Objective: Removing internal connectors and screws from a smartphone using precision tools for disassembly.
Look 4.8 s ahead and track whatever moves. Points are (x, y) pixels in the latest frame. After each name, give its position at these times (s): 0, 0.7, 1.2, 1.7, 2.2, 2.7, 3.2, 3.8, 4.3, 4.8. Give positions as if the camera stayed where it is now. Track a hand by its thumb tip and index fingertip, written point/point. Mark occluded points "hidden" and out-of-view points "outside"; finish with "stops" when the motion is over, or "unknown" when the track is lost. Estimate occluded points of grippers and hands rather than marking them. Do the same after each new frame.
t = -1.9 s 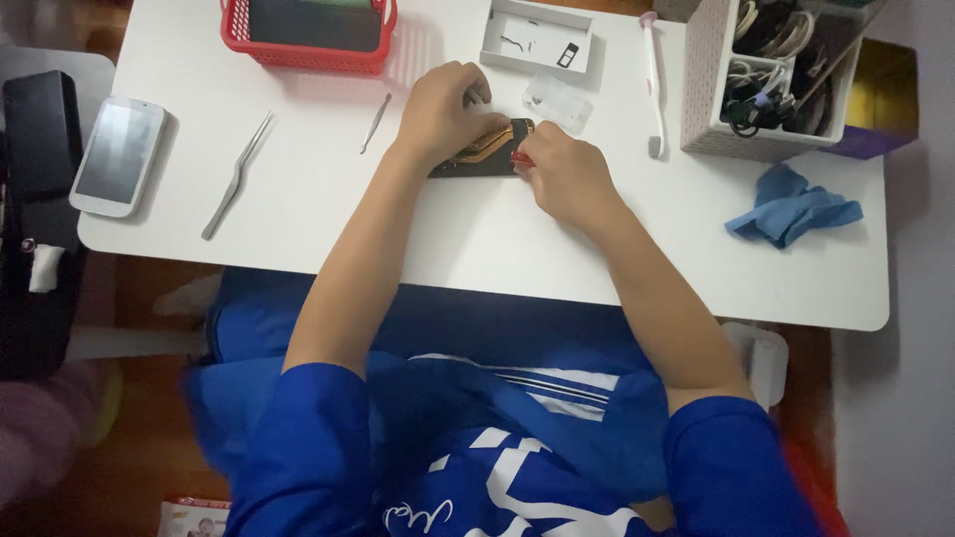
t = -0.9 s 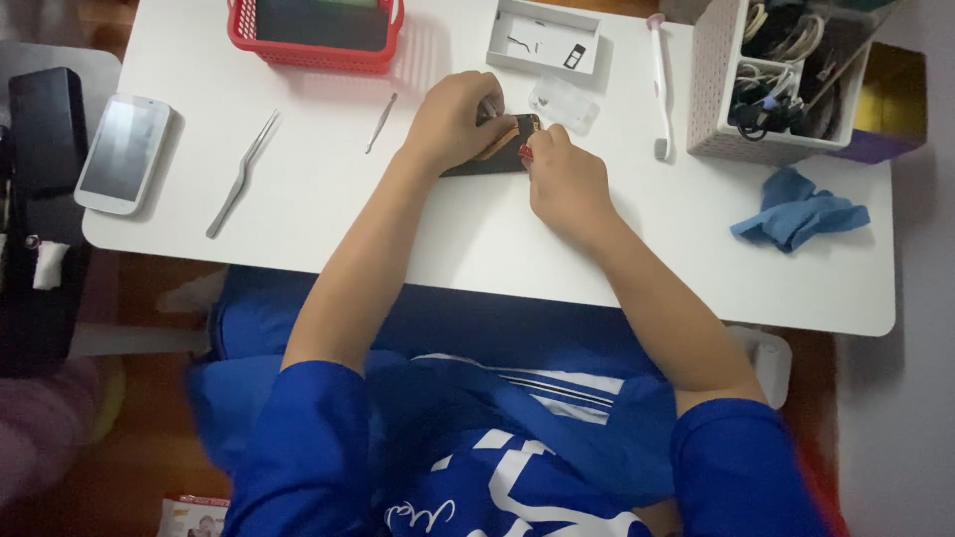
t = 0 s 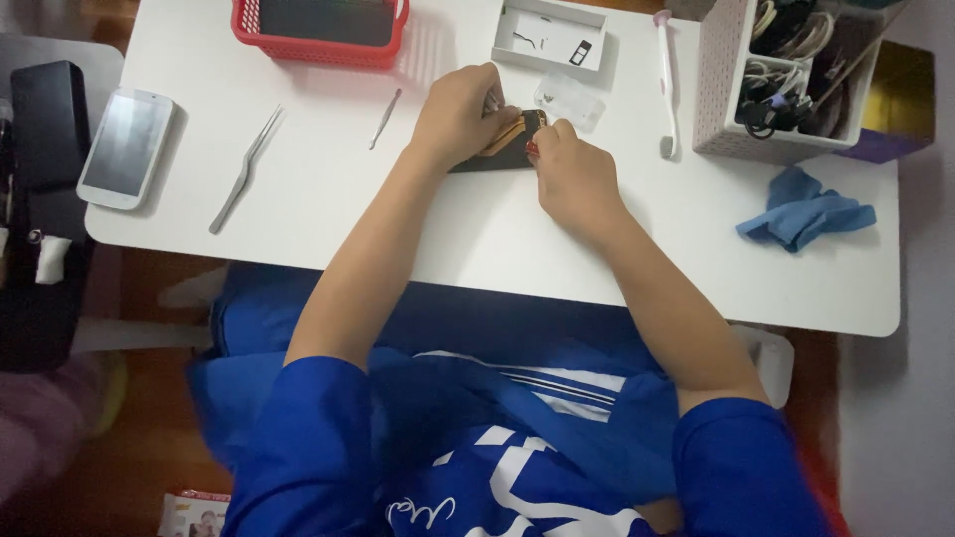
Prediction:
red precision screwdriver: (533, 149) (533, 147) (532, 149) (527, 154) (558, 145) stops
small silver metal tool: (492, 100) (492, 103) (494, 101) (496, 105) (506, 111) (527, 162) stops
left hand: (511, 109)/(491, 103) (515, 113)/(494, 106) (514, 114)/(493, 107) (519, 121)/(492, 114) (514, 120)/(514, 126) (534, 175)/(547, 155) (532, 177)/(542, 157) (530, 177)/(537, 159) (530, 172)/(537, 155) (532, 169)/(536, 150)
right hand: (545, 160)/(546, 156) (544, 158)/(545, 154) (559, 165)/(548, 160) (568, 175)/(551, 170) (548, 154)/(549, 142) (547, 162)/(551, 140) (546, 164)/(552, 141) (549, 160)/(550, 139) stops

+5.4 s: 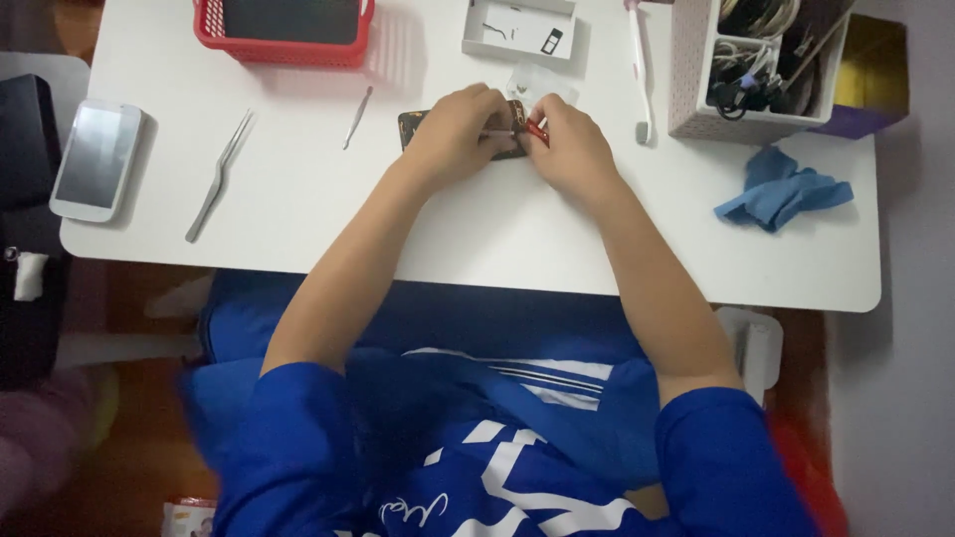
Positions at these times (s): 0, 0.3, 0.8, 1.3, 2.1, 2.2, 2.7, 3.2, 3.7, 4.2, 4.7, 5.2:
red precision screwdriver: (537, 131) (538, 132) (551, 108) (548, 102) (543, 103) (545, 104) (538, 106) (528, 113) hidden hidden hidden (530, 118)
small silver metal tool: (498, 134) (502, 138) (508, 138) (506, 105) (505, 97) (506, 98) (503, 99) (505, 98) (507, 97) (508, 102) (509, 105) hidden
left hand: (505, 142)/(499, 130) (507, 144)/(500, 134) (508, 135)/(509, 131) (491, 100)/(491, 108) (492, 97)/(489, 103) (498, 93)/(488, 109) (492, 97)/(487, 105) (489, 98)/(487, 106) (493, 97)/(488, 105) (489, 98)/(487, 110) (498, 101)/(489, 106) (497, 102)/(492, 107)
right hand: (527, 135)/(535, 131) (527, 136)/(535, 133) (537, 106)/(558, 134) (524, 106)/(531, 107) (523, 106)/(526, 109) (522, 107)/(528, 112) (541, 101)/(535, 64) (538, 110)/(529, 72) (537, 109)/(528, 74) (519, 111)/(521, 75) (511, 116)/(517, 81) (507, 125)/(515, 91)

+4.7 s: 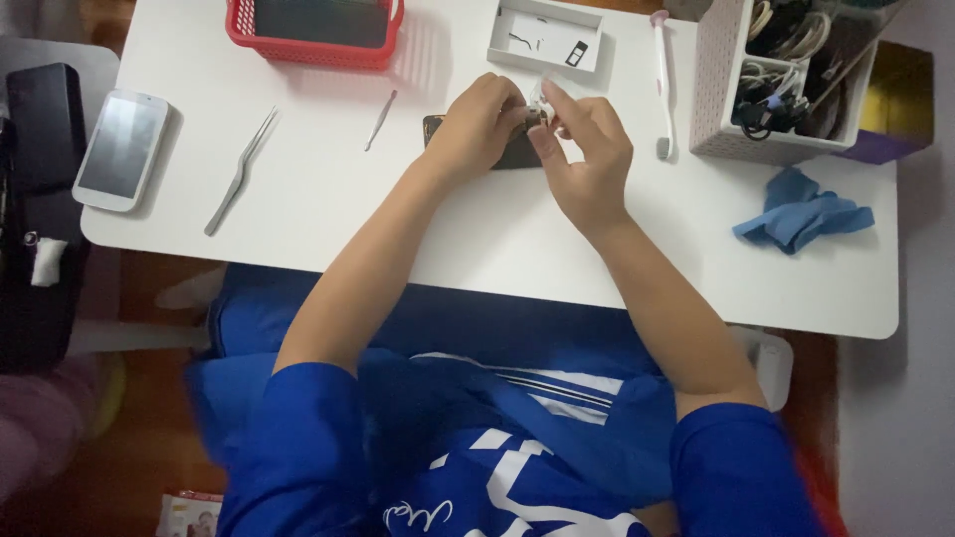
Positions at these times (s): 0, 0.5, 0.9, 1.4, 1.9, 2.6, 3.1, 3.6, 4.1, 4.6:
red precision screwdriver: hidden (557, 128) (551, 138) (552, 140) (570, 117) (571, 121) (584, 113) (608, 100) (615, 103) (588, 108)
small silver metal tool: (533, 113) hidden hidden hidden (537, 114) (538, 113) (537, 119) (523, 106) (538, 145) (534, 101)
left hand: (522, 110)/(513, 114) (521, 110)/(516, 114) (522, 109)/(515, 114) (521, 110)/(514, 118) (523, 112)/(518, 117) (525, 114)/(521, 115) (534, 117)/(528, 122) (516, 103)/(509, 112) (541, 142)/(535, 140) (527, 94)/(521, 106)
right hand: (537, 125)/(546, 90) (533, 134)/(543, 101) (561, 112)/(559, 84) (557, 112)/(563, 75) (544, 122)/(565, 81) (572, 107)/(584, 65) (597, 102)/(605, 56) (626, 83)/(633, 51) (637, 80)/(645, 45) (584, 108)/(571, 94)

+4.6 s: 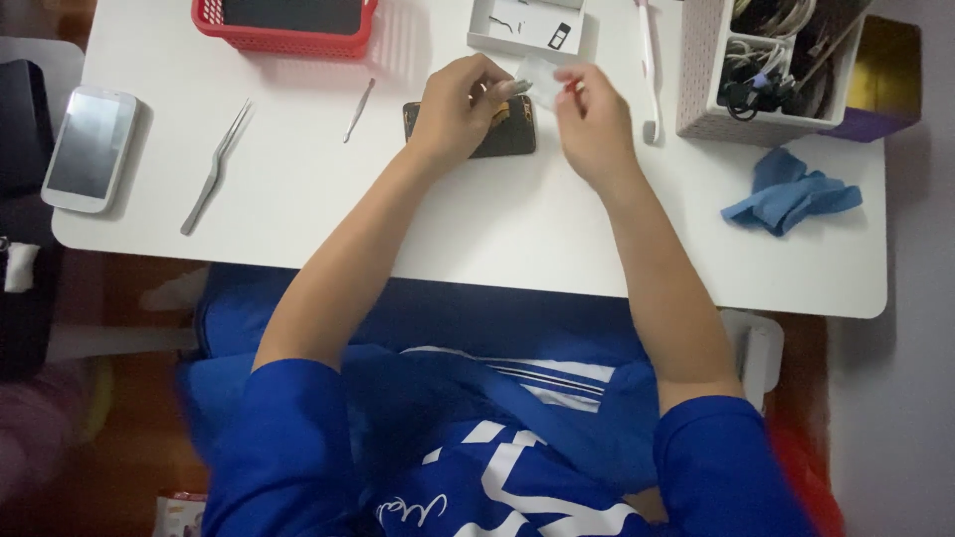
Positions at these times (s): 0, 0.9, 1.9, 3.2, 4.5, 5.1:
opened black smartphone with orange flex cables: (476, 130) (476, 130) (476, 130) (490, 156) (473, 114) (473, 118)
red precision screwdriver: (570, 92) (558, 89) (535, 102) (585, 88) stops
small silver metal tool: (515, 87) (486, 65) (464, 70) hidden hidden hidden
left hand: (507, 80)/(502, 92) (482, 64)/(473, 74) (472, 69)/(443, 53) (475, 52)/(451, 96) (468, 29)/(481, 62) (469, 34)/(479, 66)
right hand: (567, 93)/(553, 79) (549, 85)/(548, 91) (531, 100)/(519, 98) (504, 170)/(522, 172) (503, 125)/(494, 73) (497, 130)/(491, 79)

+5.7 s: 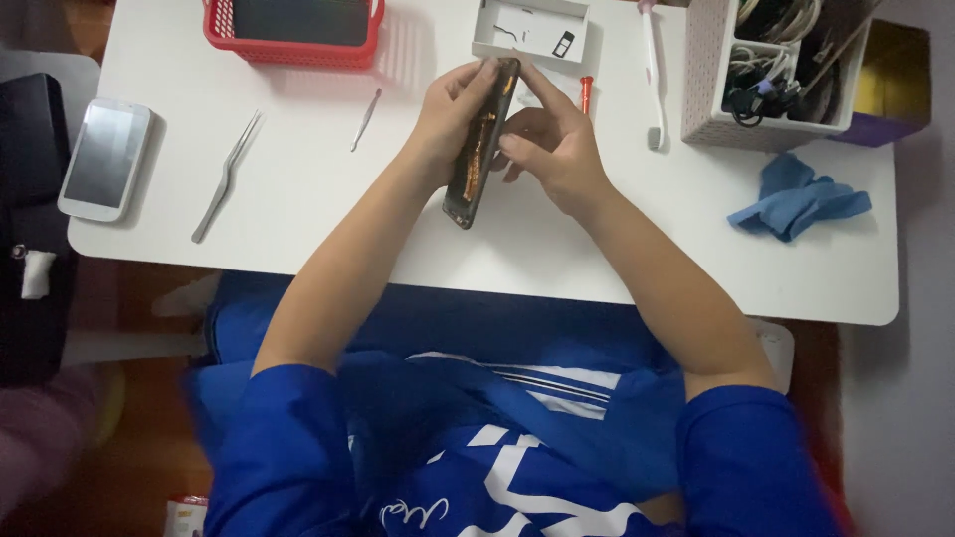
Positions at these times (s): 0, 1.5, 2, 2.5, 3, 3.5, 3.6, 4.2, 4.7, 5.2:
opened black smartphone with orange flex cables: (482, 143) (483, 162) (479, 168) (481, 172) (476, 167) (478, 168) (478, 170) (476, 165) (483, 174) (483, 173)
left hand: (496, 61)/(511, 84) (523, 96)/(526, 132) (528, 102)/(521, 146) (529, 111)/(531, 148) (518, 92)/(512, 126) (515, 97)/(509, 132) (518, 98)/(507, 134) (527, 104)/(506, 154) (543, 150)/(527, 141) (541, 139)/(522, 137)
right hand: (502, 137)/(513, 57) (530, 117)/(523, 103) (534, 118)/(528, 114) (542, 126)/(530, 115) (527, 109)/(507, 95) (531, 120)/(509, 97) (532, 123)/(512, 102) (533, 124)/(523, 112) (546, 134)/(531, 124) (548, 133)/(525, 119)

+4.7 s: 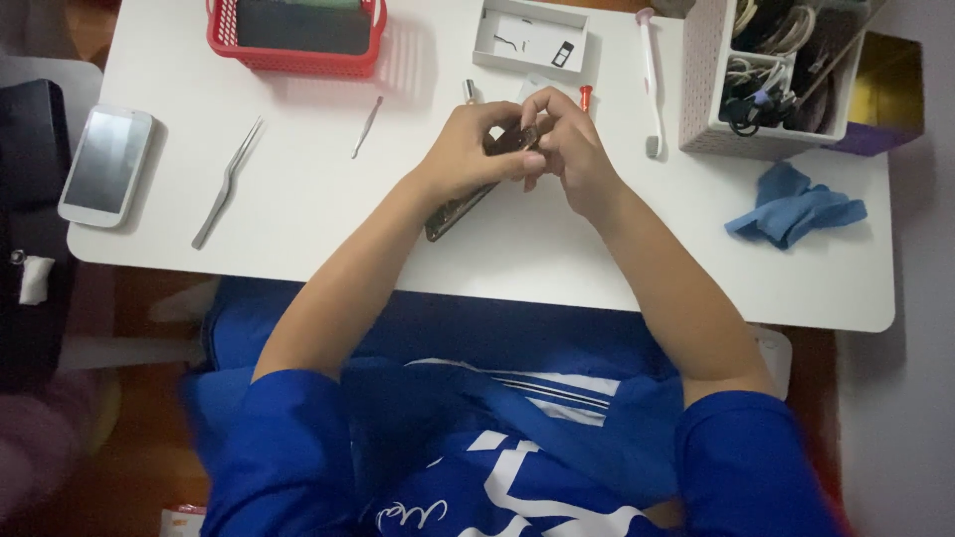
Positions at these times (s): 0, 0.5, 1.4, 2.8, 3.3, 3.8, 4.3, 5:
opened black smartphone with orange flex cables: (482, 182) (482, 181) (492, 173) (513, 170) (511, 172) (522, 168) (521, 171) (516, 189)
left hand: (541, 159)/(525, 149) (539, 147)/(521, 145) (544, 170)/(532, 86) (550, 201)/(509, 110) (545, 215)/(510, 118) (543, 217)/(530, 112) (540, 214)/(523, 148) (531, 244)/(530, 168)
right hand: (545, 143)/(530, 133) (546, 141)/(524, 128) (538, 145)/(517, 119) (537, 124)/(504, 120) (533, 132)/(513, 131) (552, 129)/(531, 127) (551, 136)/(536, 138) (550, 157)/(529, 153)

